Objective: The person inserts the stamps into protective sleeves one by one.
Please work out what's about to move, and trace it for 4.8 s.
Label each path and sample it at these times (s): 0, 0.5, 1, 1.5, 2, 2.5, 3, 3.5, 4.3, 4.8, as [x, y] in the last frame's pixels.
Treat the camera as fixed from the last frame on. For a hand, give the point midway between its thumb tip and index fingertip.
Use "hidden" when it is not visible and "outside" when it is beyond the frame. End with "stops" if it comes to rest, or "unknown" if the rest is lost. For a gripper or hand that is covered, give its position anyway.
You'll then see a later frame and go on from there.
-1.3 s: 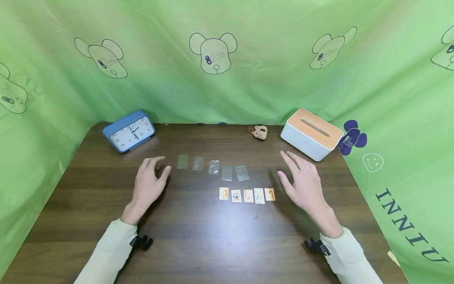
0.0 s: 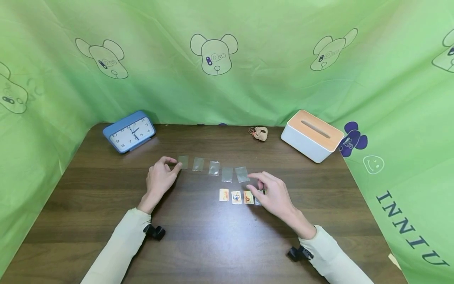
clear plastic sleeve: [183, 162] [183, 162] [182, 163] [181, 164] [181, 165] [187, 164] [207, 171] [211, 178] [219, 182] [220, 181]
yellow and orange stamp: [224, 195] [224, 195] [224, 195] [224, 195] [224, 195] [224, 195] [223, 195] [225, 188] [229, 174] [227, 177]
left hand: [180, 163] [181, 164] [181, 165] [181, 165] [181, 167] [187, 167] [206, 177] [211, 181] [217, 187] [217, 187]
right hand: [251, 183] [240, 188] [234, 192] [229, 193] [228, 194] [229, 195] [230, 193] [234, 189] [238, 178] [236, 181]

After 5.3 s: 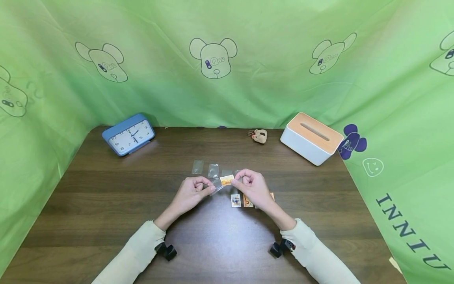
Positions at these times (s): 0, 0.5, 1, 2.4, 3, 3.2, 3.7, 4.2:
yellow and orange stamp: [227, 181] [227, 182] [227, 182] [221, 184] [220, 183] [219, 184] stops
right hand: [236, 183] [236, 185] [236, 184] [232, 184] [231, 184] [230, 185] stops

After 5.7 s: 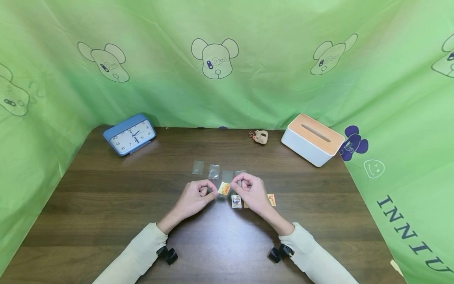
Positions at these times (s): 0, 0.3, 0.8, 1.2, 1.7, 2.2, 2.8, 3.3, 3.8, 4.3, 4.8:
clear plastic sleeve: [223, 189] [216, 185] [189, 166] [177, 165] stops
clear plastic sleeve: [198, 167] [198, 167] [198, 167] [198, 167] [198, 167] [198, 167] [198, 167] [198, 167] [199, 167] [199, 171] [203, 175]
yellow and orange stamp: [224, 189] [217, 184] [189, 166] [177, 164] stops
left hand: [219, 196] [213, 191] [186, 174] [174, 172] [174, 172] [179, 171] [193, 170] [197, 170] [197, 168] [199, 175] [204, 180]
right hand: [234, 186] [240, 183] [251, 184] [253, 184] [253, 184] [252, 185] [243, 194] [239, 201] [240, 202] [241, 201] [240, 196]

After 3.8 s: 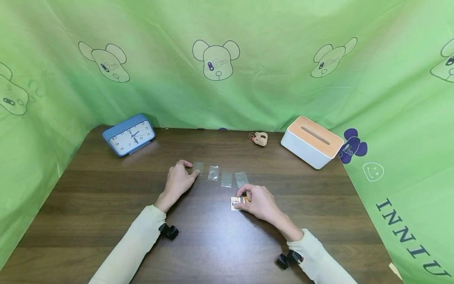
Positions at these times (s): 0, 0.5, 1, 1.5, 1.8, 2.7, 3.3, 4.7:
clear plastic sleeve: [199, 168] [199, 172] [203, 176] [218, 186] [224, 191] [229, 194] stops
white stamp with dark figure: [236, 203] [236, 202] [237, 195] [238, 191] [238, 188] [234, 185] [234, 188] [229, 192]
left hand: [196, 169] [198, 176] [204, 181] [217, 191] [223, 197] [228, 201] stops
right hand: [239, 204] [240, 203] [239, 198] [239, 194] [240, 191] stops

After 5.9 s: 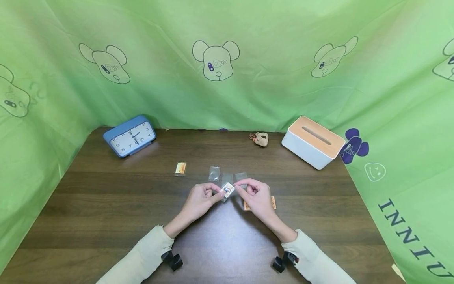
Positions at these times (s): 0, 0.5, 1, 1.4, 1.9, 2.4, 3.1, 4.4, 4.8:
clear plastic sleeve: [227, 192] [226, 193] [226, 190] [228, 193] [228, 196] [224, 192] [202, 172] [196, 171] [197, 170]
white stamp with dark figure: [228, 189] [227, 191] [226, 188] [228, 191] [229, 194] [224, 190] [202, 170] [196, 169] [197, 170]
left hand: [226, 195] [227, 196] [225, 194] [228, 197] [226, 199] [222, 196] [200, 176] [193, 172] [193, 172]
right hand: [237, 188] [236, 190] [237, 188] [238, 191] [239, 192] [242, 190] [254, 190] [260, 190] [261, 190]

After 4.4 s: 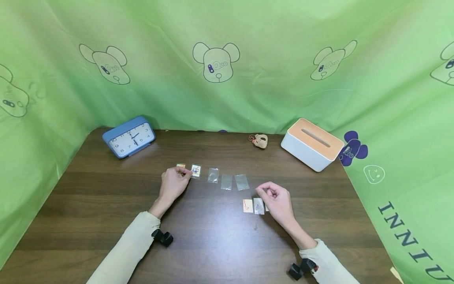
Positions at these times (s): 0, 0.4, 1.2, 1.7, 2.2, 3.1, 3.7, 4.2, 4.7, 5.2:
clear plastic sleeve: [214, 175] [214, 175] [214, 175] [214, 175] [214, 176] [209, 186] [210, 187] [216, 188] [223, 193] [223, 194]
orange patterned stamp: [248, 206] [248, 206] [248, 206] [248, 206] [247, 205] [248, 208] [243, 204] [239, 201] [238, 194] [232, 187]
left hand: [192, 173] [192, 173] [204, 177] [211, 178] [214, 180] [209, 187] [208, 191] [214, 194] [220, 197] [222, 199]
right hand: [260, 192] [260, 192] [258, 193] [255, 198] [252, 207] [254, 205] [253, 205] [250, 203] [248, 198] [242, 191]

